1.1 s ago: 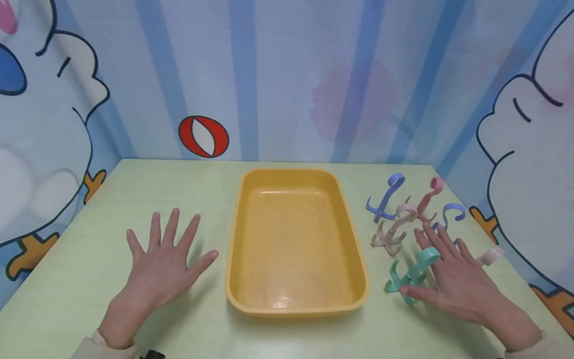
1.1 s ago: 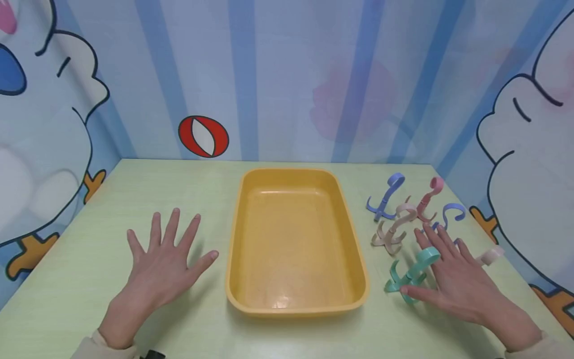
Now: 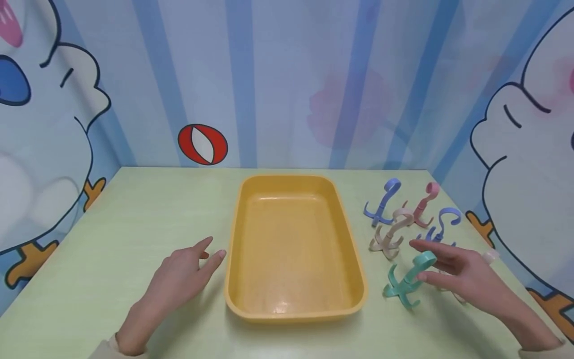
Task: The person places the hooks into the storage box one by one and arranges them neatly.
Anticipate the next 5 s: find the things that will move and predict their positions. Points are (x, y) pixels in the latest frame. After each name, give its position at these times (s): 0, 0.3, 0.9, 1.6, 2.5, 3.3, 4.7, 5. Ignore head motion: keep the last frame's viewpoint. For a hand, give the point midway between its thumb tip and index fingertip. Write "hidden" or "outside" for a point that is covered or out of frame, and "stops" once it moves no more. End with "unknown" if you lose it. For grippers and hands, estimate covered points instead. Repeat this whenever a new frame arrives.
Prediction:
teal four-prong hook: (409, 279) (409, 279) (406, 279) (396, 259) (358, 223) (317, 199) (285, 193) (279, 192)
left hand: (224, 240) (230, 239) (236, 235) stops
right hand: (405, 249) (404, 250) (399, 252) (394, 231) (356, 195) (312, 174) (280, 170) (273, 170)

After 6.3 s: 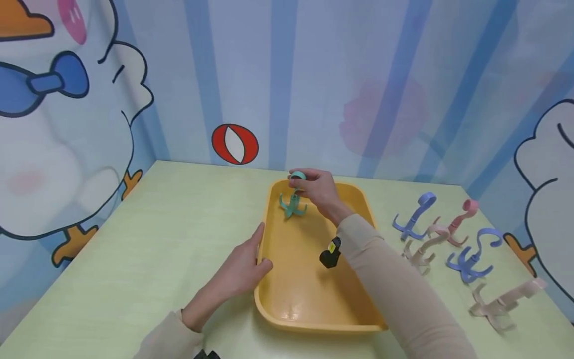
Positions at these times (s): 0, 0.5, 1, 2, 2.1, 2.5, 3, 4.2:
left hand: (266, 235) (266, 235) (266, 235) (268, 232) (269, 230) (267, 220) stops
right hand: (289, 177) (288, 177) (288, 178) (322, 169) (327, 171) (350, 179) (385, 198) (483, 224)

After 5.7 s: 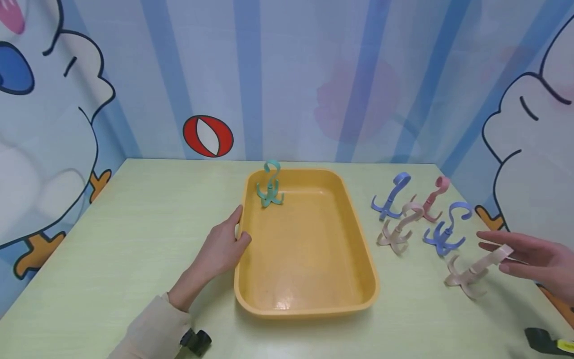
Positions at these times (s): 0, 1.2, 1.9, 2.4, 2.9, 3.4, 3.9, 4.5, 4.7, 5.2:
beige four-prong hook: (475, 271) (467, 270) (453, 254) (432, 244) (408, 228) (378, 216) (350, 198) (329, 190) (325, 187) (318, 185)
right hand: (468, 241) (457, 245) (449, 222) (428, 213) (405, 199) (377, 190) (346, 174) (324, 165) (321, 164) (313, 161)

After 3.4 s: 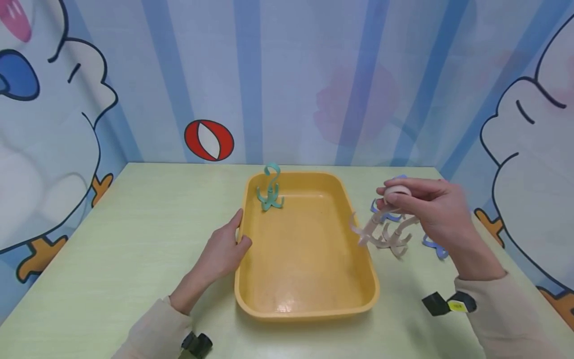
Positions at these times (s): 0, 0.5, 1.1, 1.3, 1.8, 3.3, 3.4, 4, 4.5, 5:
beige four-prong hook: (377, 217) (350, 200) (330, 192) (326, 190) (319, 187) (311, 190) stops
right hand: (377, 193) (345, 177) (324, 168) (320, 167) (313, 164) (304, 168) (304, 168) (305, 168) (311, 156) (323, 157)

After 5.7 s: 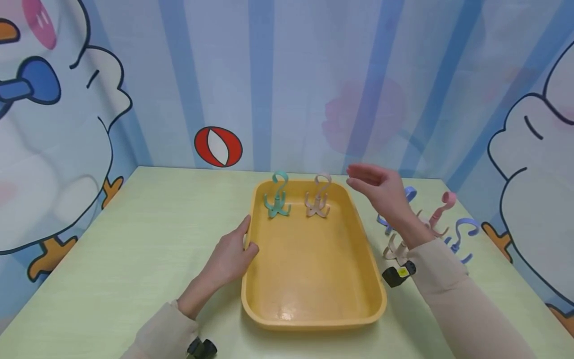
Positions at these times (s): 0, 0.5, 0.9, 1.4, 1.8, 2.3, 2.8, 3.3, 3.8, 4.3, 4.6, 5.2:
beige four-prong hook: (397, 248) (397, 248) (397, 248) (397, 248) (397, 248) (397, 248) (405, 244) (405, 243) (404, 241) (404, 235) (406, 229) (388, 216)
right hand: (343, 173) (354, 181) (372, 182) (395, 189) (403, 198) (402, 209) (398, 218) (397, 218) (399, 215) (398, 208) (400, 201) (382, 189)

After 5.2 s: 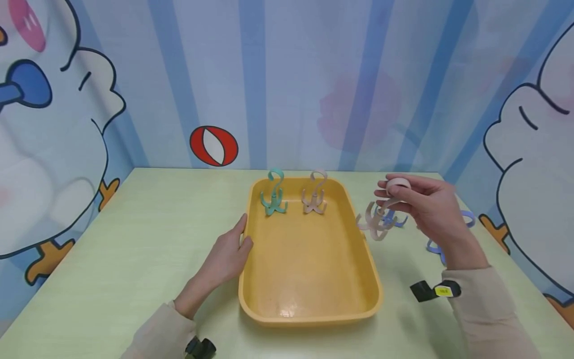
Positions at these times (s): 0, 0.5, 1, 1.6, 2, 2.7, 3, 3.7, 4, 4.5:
beige four-prong hook: (381, 211) (357, 206) (335, 211) (309, 218) (295, 220) (284, 220) (280, 220) (273, 226) stops
right hand: (377, 185) (353, 179) (329, 183) (301, 192) (289, 195) (276, 196) (273, 196) (265, 201) (262, 203) (261, 204)

